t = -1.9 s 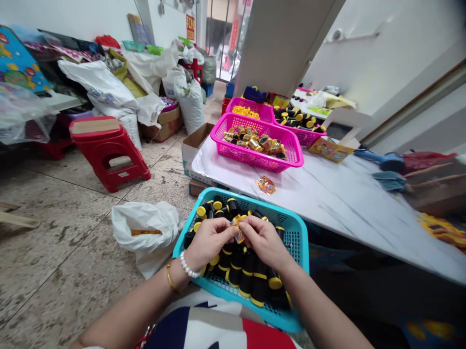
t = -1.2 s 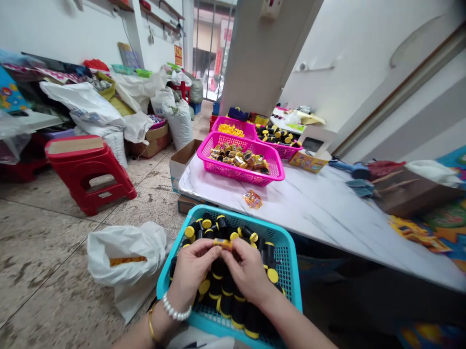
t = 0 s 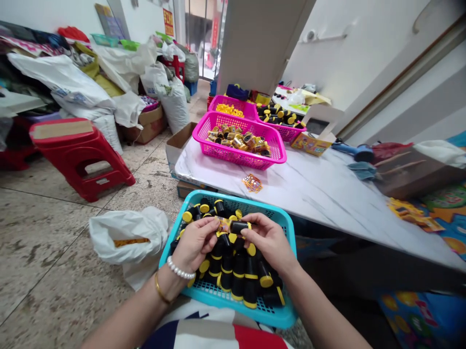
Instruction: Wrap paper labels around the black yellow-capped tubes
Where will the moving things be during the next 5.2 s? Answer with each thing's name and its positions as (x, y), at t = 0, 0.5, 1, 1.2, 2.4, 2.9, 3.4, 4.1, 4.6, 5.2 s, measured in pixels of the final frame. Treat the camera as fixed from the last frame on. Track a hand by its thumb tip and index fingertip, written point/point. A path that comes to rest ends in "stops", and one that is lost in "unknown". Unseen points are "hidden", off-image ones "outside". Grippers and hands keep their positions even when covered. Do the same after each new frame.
orange printed label sleeve: (224, 225) (227, 228) (227, 232) (230, 237) (235, 244) (231, 233) (232, 225) hidden hidden hidden
black yellow-capped tube: (240, 227) (240, 229) (232, 232) (233, 238) (236, 246) (232, 235) (233, 227) hidden hidden hidden
orange printed label sleeve: hidden hidden hidden hidden hidden hidden hidden hidden (253, 179) (232, 232)
left hand: (222, 220)/(222, 224) (218, 221)/(222, 221) (237, 234)/(237, 226) (238, 243)/(237, 229) (235, 228)/(233, 242) (228, 220)/(232, 231) (227, 222)/(223, 225) (212, 229)/(213, 232) (222, 227)/(221, 235) (228, 225)/(226, 231)
right hand: (241, 230)/(243, 223) (237, 234)/(241, 226) (239, 241)/(238, 226) (241, 246)/(240, 234) (242, 247)/(239, 244) (232, 240)/(228, 225) (234, 238)/(232, 223) (228, 223)/(227, 216) (258, 179)/(258, 183) (235, 223)/(232, 221)

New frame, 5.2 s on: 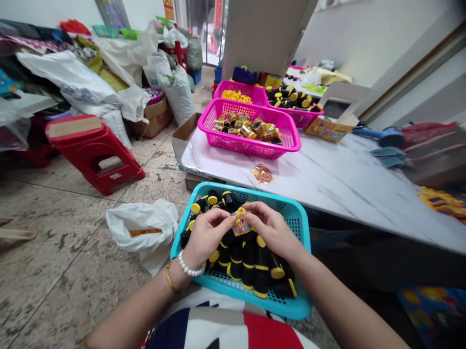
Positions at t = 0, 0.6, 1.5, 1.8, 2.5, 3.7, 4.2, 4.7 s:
orange printed label sleeve: (241, 225) (241, 224) (225, 233) (219, 228) (219, 214) (223, 218) (225, 213) (224, 218)
black yellow-capped tube: hidden hidden hidden (225, 197) (235, 209) (230, 218) (229, 213) (227, 219)
left hand: (237, 218)/(235, 225) (228, 221)/(234, 221) (224, 227)/(220, 235) (217, 227)/(217, 229) (216, 212)/(217, 212) (229, 218)/(232, 212) (234, 219)/(231, 210) (232, 221)/(234, 214)
right hand: (244, 217)/(241, 214) (248, 214)/(249, 231) (229, 204)/(231, 208) (222, 197)/(222, 188) (236, 215)/(235, 202) (238, 222)/(232, 211) (233, 220)/(234, 212) (235, 227)/(232, 213)

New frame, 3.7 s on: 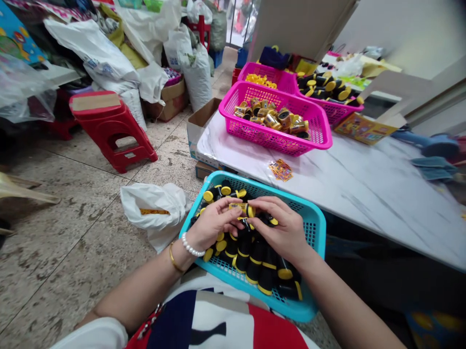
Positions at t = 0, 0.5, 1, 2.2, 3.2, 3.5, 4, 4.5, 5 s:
orange printed label sleeve: (237, 209) (240, 205) (239, 210) (250, 213) hidden hidden hidden hidden hidden
orange printed label sleeve: hidden hidden hidden hidden (264, 185) (243, 216) (239, 221) (240, 217) (242, 215)
left hand: (245, 210)/(247, 204) (251, 212)/(248, 202) (248, 214)/(249, 207) (247, 198)/(254, 214) (250, 208)/(249, 207) (241, 209)/(240, 217) (241, 212)/(238, 216) (234, 213)/(234, 222) (236, 213)/(234, 218)
right hand: (253, 216)/(249, 203) (249, 213)/(250, 205) (250, 220)/(248, 205) (259, 214)/(256, 208) (271, 188)/(269, 187) (246, 214)/(246, 200) (243, 216)/(247, 233) (247, 212)/(250, 224) (247, 217)/(248, 224)

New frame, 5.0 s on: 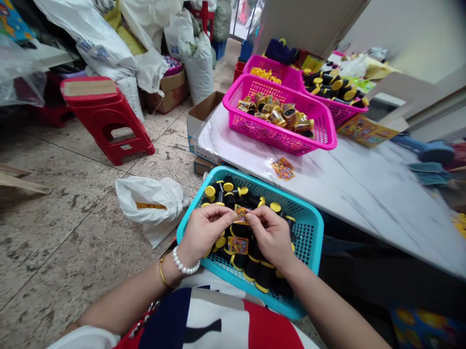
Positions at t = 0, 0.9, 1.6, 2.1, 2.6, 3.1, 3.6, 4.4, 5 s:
orange printed label sleeve: (242, 214) (238, 219) (243, 213) (245, 208) (246, 211) (247, 213) (243, 214) (249, 213) (251, 221)
black yellow-capped tube: hidden hidden (280, 210) (287, 207) (264, 215) (264, 219) (257, 224) (253, 215) (255, 224)
left hand: (237, 212)/(235, 217) (238, 216)/(234, 218) (241, 208)/(241, 211) (242, 205)/(241, 208) (245, 206)/(242, 210) (247, 206)/(245, 212) (250, 216)/(248, 203) (259, 223)/(262, 211) (261, 211)/(252, 218)
right hand: (248, 216)/(248, 223) (276, 204)/(281, 208) (279, 214)/(275, 206) (287, 212)/(286, 204) (268, 222)/(262, 203) (267, 223)/(259, 208) (261, 231)/(254, 215) (257, 225)/(260, 216) (260, 229)/(257, 210)

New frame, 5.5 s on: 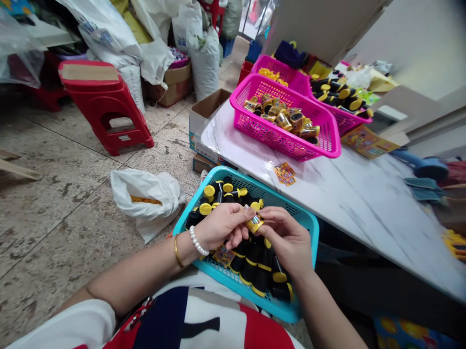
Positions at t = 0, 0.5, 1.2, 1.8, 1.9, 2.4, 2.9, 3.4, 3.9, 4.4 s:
orange printed label sleeve: (253, 221) (283, 175) hidden hidden hidden hidden hidden hidden hidden hidden
black yellow-capped tube: (255, 224) (286, 178) hidden hidden hidden hidden hidden hidden hidden hidden
orange printed label sleeve: (224, 255) (224, 255) (236, 238) (253, 218) (251, 218) (259, 215) (254, 216) (256, 218) (244, 219) (228, 210)
left hand: (259, 208)/(251, 223) (256, 213)/(254, 209) (241, 227)/(237, 229) (253, 219)/(246, 216) (255, 221)/(248, 222) (257, 219)/(252, 220) (252, 209)/(247, 218) (247, 211)/(249, 213) (249, 218)/(245, 222) (231, 206)/(229, 208)
right hand: (261, 227)/(261, 218) (284, 187)/(288, 178) (291, 205)/(287, 195) (261, 214)/(257, 225) (259, 216)/(254, 224) (261, 218)/(259, 224) (266, 209)/(263, 226) (270, 214)/(265, 232) (252, 218)/(253, 236) (235, 246)/(244, 244)

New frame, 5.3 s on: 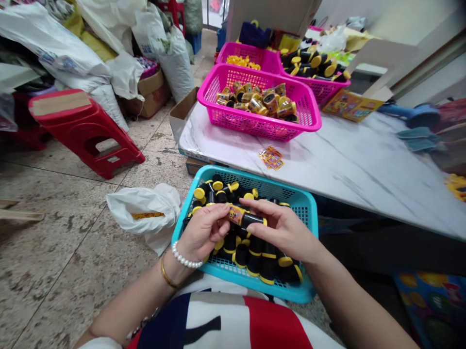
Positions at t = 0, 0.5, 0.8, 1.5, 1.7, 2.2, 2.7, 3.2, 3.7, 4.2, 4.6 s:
orange printed label sleeve: (236, 215) (237, 212) (232, 211) (236, 211) (236, 213) (244, 215) (239, 191) hidden hidden hidden hidden
black yellow-capped tube: (253, 221) (251, 219) (245, 218) (240, 213) (240, 214) (247, 216) (243, 192) hidden hidden hidden hidden
orange printed label sleeve: hidden hidden hidden hidden hidden hidden hidden hidden (272, 151) (257, 167) (241, 200)
left hand: (231, 205)/(234, 213) (239, 218)/(234, 202) (245, 222)/(241, 211) (241, 216)/(241, 204) (240, 217)/(240, 207) (245, 209)/(247, 216) (230, 187)/(236, 189) (206, 205)/(211, 206) (232, 218)/(236, 220) (237, 201)/(237, 196) (237, 201)/(236, 212)
right hand: (247, 224)/(237, 202) (240, 226)/(242, 213) (251, 229)/(245, 200) (248, 224)/(250, 206) (246, 223)/(250, 212) (253, 220)/(249, 206) (247, 199)/(238, 185) (256, 159)/(249, 154) (278, 157)/(275, 154) (267, 171)/(263, 173) (243, 204)/(241, 198)

